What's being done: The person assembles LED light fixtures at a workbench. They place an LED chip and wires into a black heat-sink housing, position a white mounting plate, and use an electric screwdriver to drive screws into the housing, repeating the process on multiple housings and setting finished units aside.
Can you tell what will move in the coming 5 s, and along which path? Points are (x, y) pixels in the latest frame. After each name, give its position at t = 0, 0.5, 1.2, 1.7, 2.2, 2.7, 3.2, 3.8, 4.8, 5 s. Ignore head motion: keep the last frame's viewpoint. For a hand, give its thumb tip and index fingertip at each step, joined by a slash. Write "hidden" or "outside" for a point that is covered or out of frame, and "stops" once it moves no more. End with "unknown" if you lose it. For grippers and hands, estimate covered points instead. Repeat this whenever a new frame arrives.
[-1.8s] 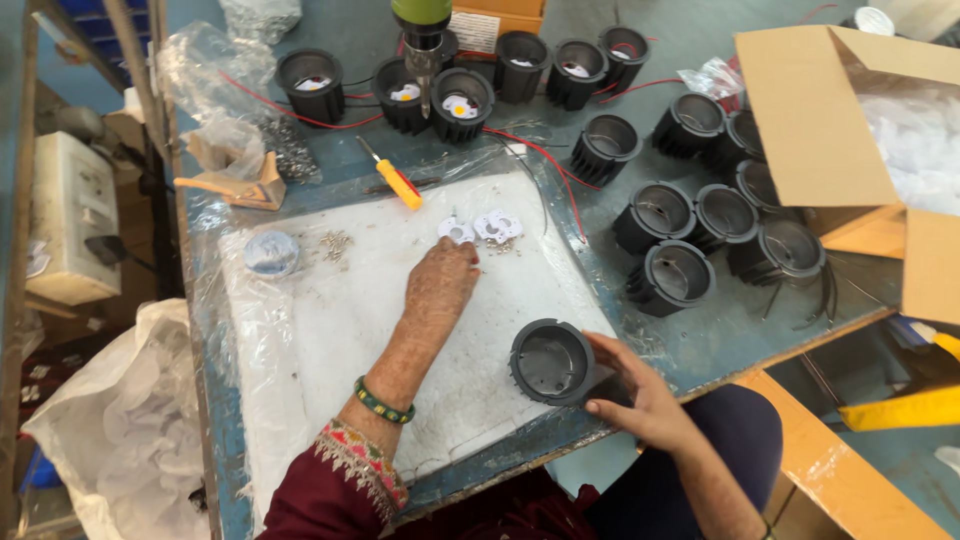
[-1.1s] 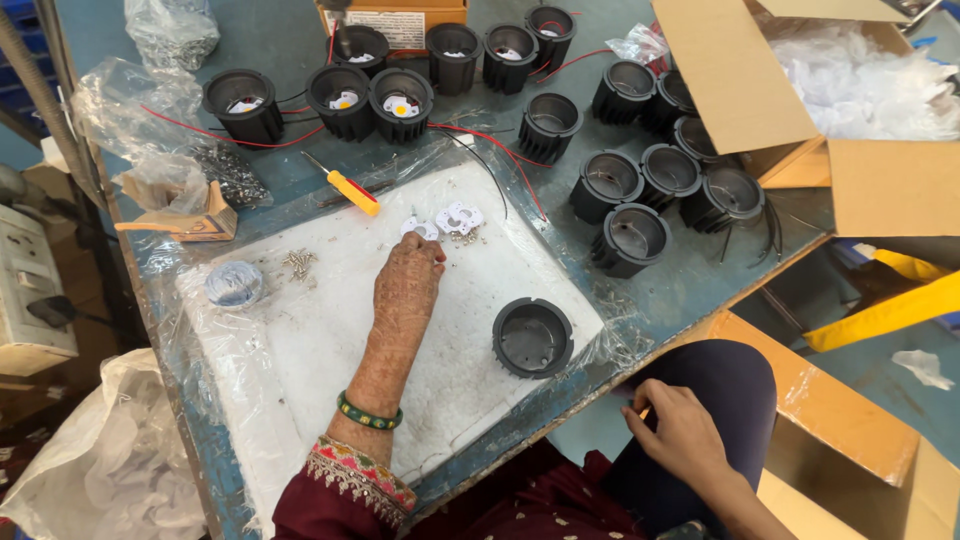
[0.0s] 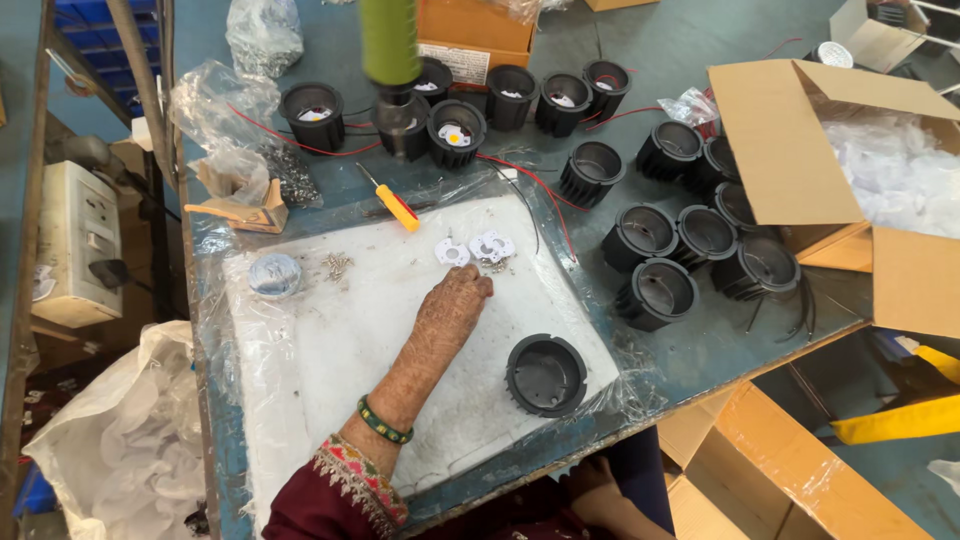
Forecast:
white mounting plate: (451, 252) (451, 252) (444, 253) (435, 267) (455, 245) (460, 255) (461, 260) (461, 263) (475, 268) (474, 268)
open cardboard box of plastic bags: (862, 177) (862, 177) (862, 177) (862, 177) (862, 177) (881, 190) (924, 179) (915, 191) stops
black heat-sink housing: (715, 162) (715, 162) (715, 162) (715, 162) (715, 162) (715, 162) (715, 162) (715, 162) (624, 186) (624, 186)
left hand: (481, 299)/(486, 294) (488, 280)/(495, 270) (448, 265)/(439, 234) (448, 270)/(447, 259) (468, 248)/(457, 241) (474, 249)/(464, 240) (476, 255)/(466, 247) (476, 256)/(468, 249) (487, 261)/(480, 253) (487, 263)/(478, 257)
right hand: (555, 497)/(562, 486) (653, 399)/(639, 389) (737, 424)/(753, 418) (579, 370)/(570, 359) (597, 368)/(584, 365) (820, 215)/(856, 190) (955, 155)/outside (816, 244)/(814, 235) (664, 159)/(645, 167) (703, 122)/(705, 124)

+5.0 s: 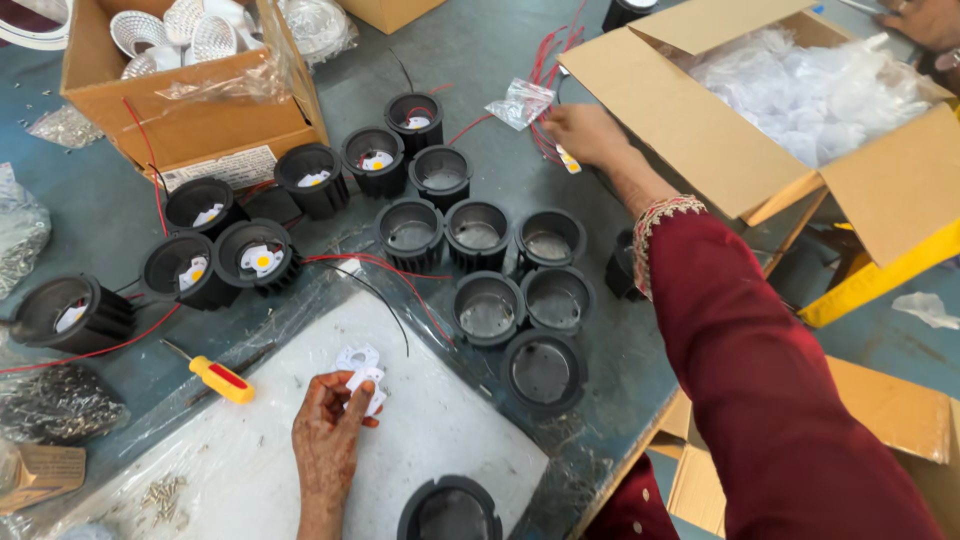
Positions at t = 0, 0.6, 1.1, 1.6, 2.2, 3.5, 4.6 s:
white mounting plate: (366, 386) (373, 385) (376, 381) (378, 375) (385, 402) (343, 409) (351, 414)
LED chip with red and black wires: hidden hidden (576, 156) (646, 92) outside (334, 433) (353, 414)
left hand: (368, 386)/(359, 379) (374, 382)/(364, 376) (377, 376)/(368, 368) (381, 368)/(370, 357) (382, 401)/(377, 387) (324, 411)/(338, 394) (341, 410)/(347, 391)
right hand: (535, 122)/(540, 119) (572, 116)/(572, 114) (586, 153)/(589, 169) (731, 114)/(696, 118) outside (358, 434)/(344, 434) (365, 422)/(366, 414)

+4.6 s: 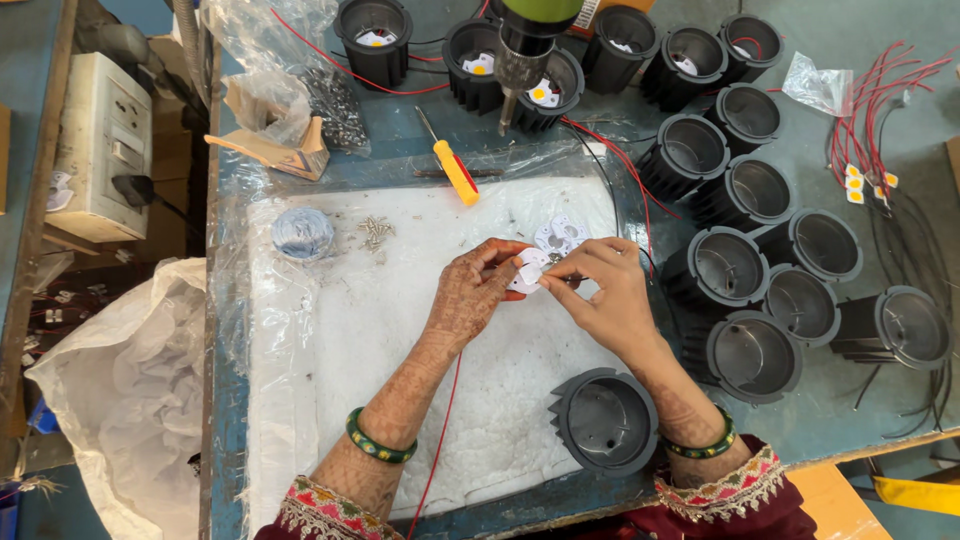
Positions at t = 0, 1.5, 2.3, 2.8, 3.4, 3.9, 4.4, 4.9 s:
white mounting plate: (530, 270) (538, 280) (553, 277) (482, 235) hidden hidden hidden hidden
LED chip with red and black wires: (531, 272) (538, 280) (553, 277) (483, 234) hidden hidden hidden hidden
small paste applicator strip: hidden hidden hidden hidden hidden (318, 232) (324, 229) (337, 239)
left hand: (519, 261)/(529, 250) (533, 286)/(535, 263) (541, 281)/(544, 265) (479, 234)/(471, 221) (493, 240)/(471, 207) (489, 244)/(475, 215) (483, 242)/(468, 210) (480, 264)/(474, 251)
right hand: (544, 284)/(551, 278) (541, 283)/(550, 264) (560, 278)/(563, 257) (533, 193)/(528, 171) (340, 242)/(346, 228) (323, 226)/(332, 215) (336, 231)/(341, 220) (345, 226)/(349, 229)

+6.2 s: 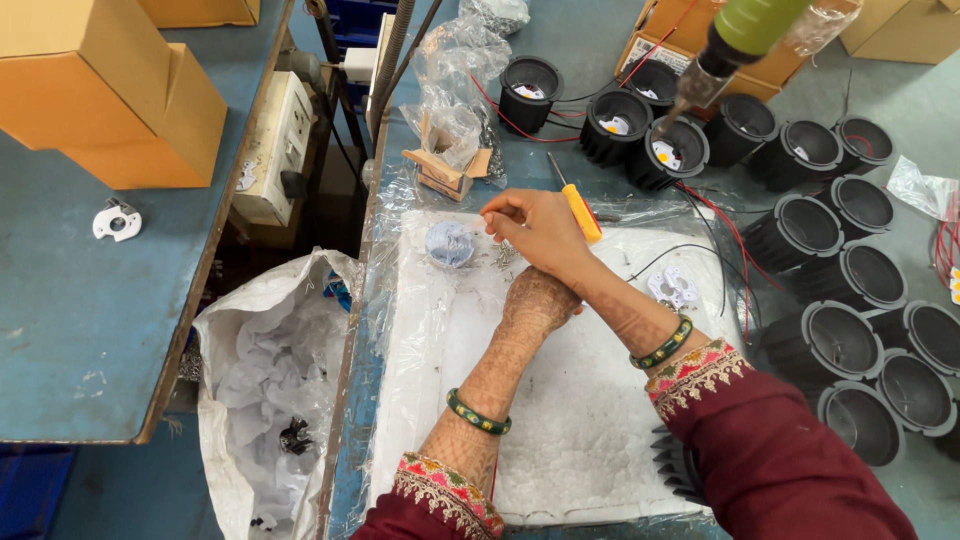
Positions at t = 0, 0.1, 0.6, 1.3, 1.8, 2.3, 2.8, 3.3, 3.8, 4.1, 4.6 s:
white mounting plate: hidden hidden (589, 299) (593, 300) (592, 299) (588, 283) (573, 256) (582, 274) stops
LED chip with red and black wires: hidden hidden hidden hidden hidden (589, 283) (575, 255) (584, 273) stops
small paste applicator strip: (475, 226) (473, 227) (476, 215) (476, 219) (472, 229) (546, 165) (621, 228) (605, 271) stops
left hand: (577, 300)/(568, 292) (577, 300)/(570, 291) (585, 287)/(576, 295) (588, 286)/(577, 298) (585, 286)/(577, 298) (583, 284)/(576, 274) (565, 260)/(562, 251) (575, 276)/(569, 265) stops
right hand: (491, 220)/(488, 216) (490, 222)/(487, 216) (502, 207)/(495, 207) (502, 214)/(492, 204) (497, 218)/(490, 222) (586, 165)/(571, 166) (656, 235)/(642, 231) (638, 267)/(627, 262) (628, 269)/(618, 266) stops

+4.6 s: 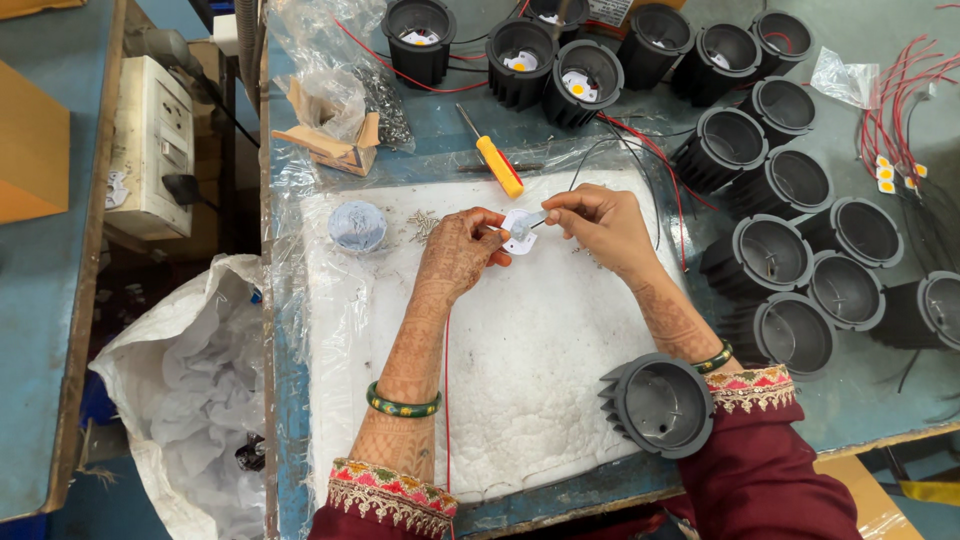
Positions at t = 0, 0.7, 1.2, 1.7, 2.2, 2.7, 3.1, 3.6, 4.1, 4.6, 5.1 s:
white mounting plate: (519, 231) (515, 225) (505, 214) (513, 218) (517, 219) (531, 229) (540, 240) (554, 231) (569, 221) (693, 349) (701, 396)
LED chip with red and black wires: (519, 229) (516, 223) (505, 213) (513, 217) (517, 219) (534, 227) (540, 240) (554, 231) (569, 221) (694, 347) (703, 396)
small paste applicator strip: (533, 219) (534, 210) (532, 208) (532, 202) (531, 204) (549, 175) (414, 208) (371, 232) hidden hidden hidden
left hand: (505, 235)/(504, 226) (504, 230)/(501, 221) (495, 221)/(493, 211) (502, 226)/(501, 213) (504, 226)/(502, 215) (521, 230)/(520, 224) (529, 228)/(528, 238) (528, 226)/(507, 186) (553, 229)/(552, 212) (653, 342)/(652, 314) (672, 401)/(676, 375)
right hand: (552, 215)/(546, 206) (558, 207)/(552, 197) (561, 207)/(556, 197) (562, 204)/(555, 193) (561, 207)/(554, 196) (578, 179)/(570, 162) (434, 197)/(425, 190) (403, 234)/(398, 235) (567, 196)/(560, 179) (766, 372)/(763, 352) (741, 413)/(741, 397)

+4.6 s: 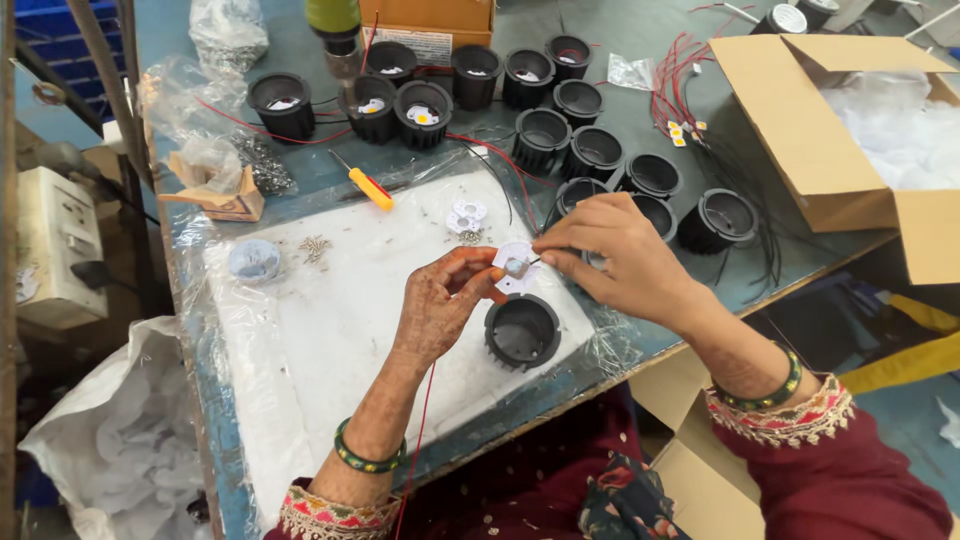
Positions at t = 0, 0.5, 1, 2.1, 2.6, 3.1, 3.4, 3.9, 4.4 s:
black heat-sink housing: (522, 332) (522, 332) (522, 332) (522, 332) (522, 332) (522, 332) (523, 332) (514, 354) (489, 371)
white mounting plate: (514, 267) (530, 299) (530, 311) (528, 335) (528, 341) (527, 337) (524, 336) (513, 356) (485, 373)
LED chip with red and black wires: (514, 266) (532, 299) (530, 311) (528, 329) (528, 336) (527, 334) (521, 333) (508, 356) (482, 374)
left hand: (495, 274)/(496, 257) (514, 310)/(516, 293) (513, 320)/(515, 304) (506, 331)/(513, 331) (501, 339)/(506, 341) (503, 380)/(514, 341) (493, 372)/(509, 339) (494, 408)/(500, 367) (480, 430)/(480, 391)
right hand: (548, 260)/(543, 248) (554, 300)/(553, 290) (553, 310)/(553, 303) (568, 328)/(544, 330) (568, 337)/(540, 332) (564, 318)/(557, 299) (546, 382)/(580, 328) (520, 396)/(504, 325) (523, 398)/(471, 341)

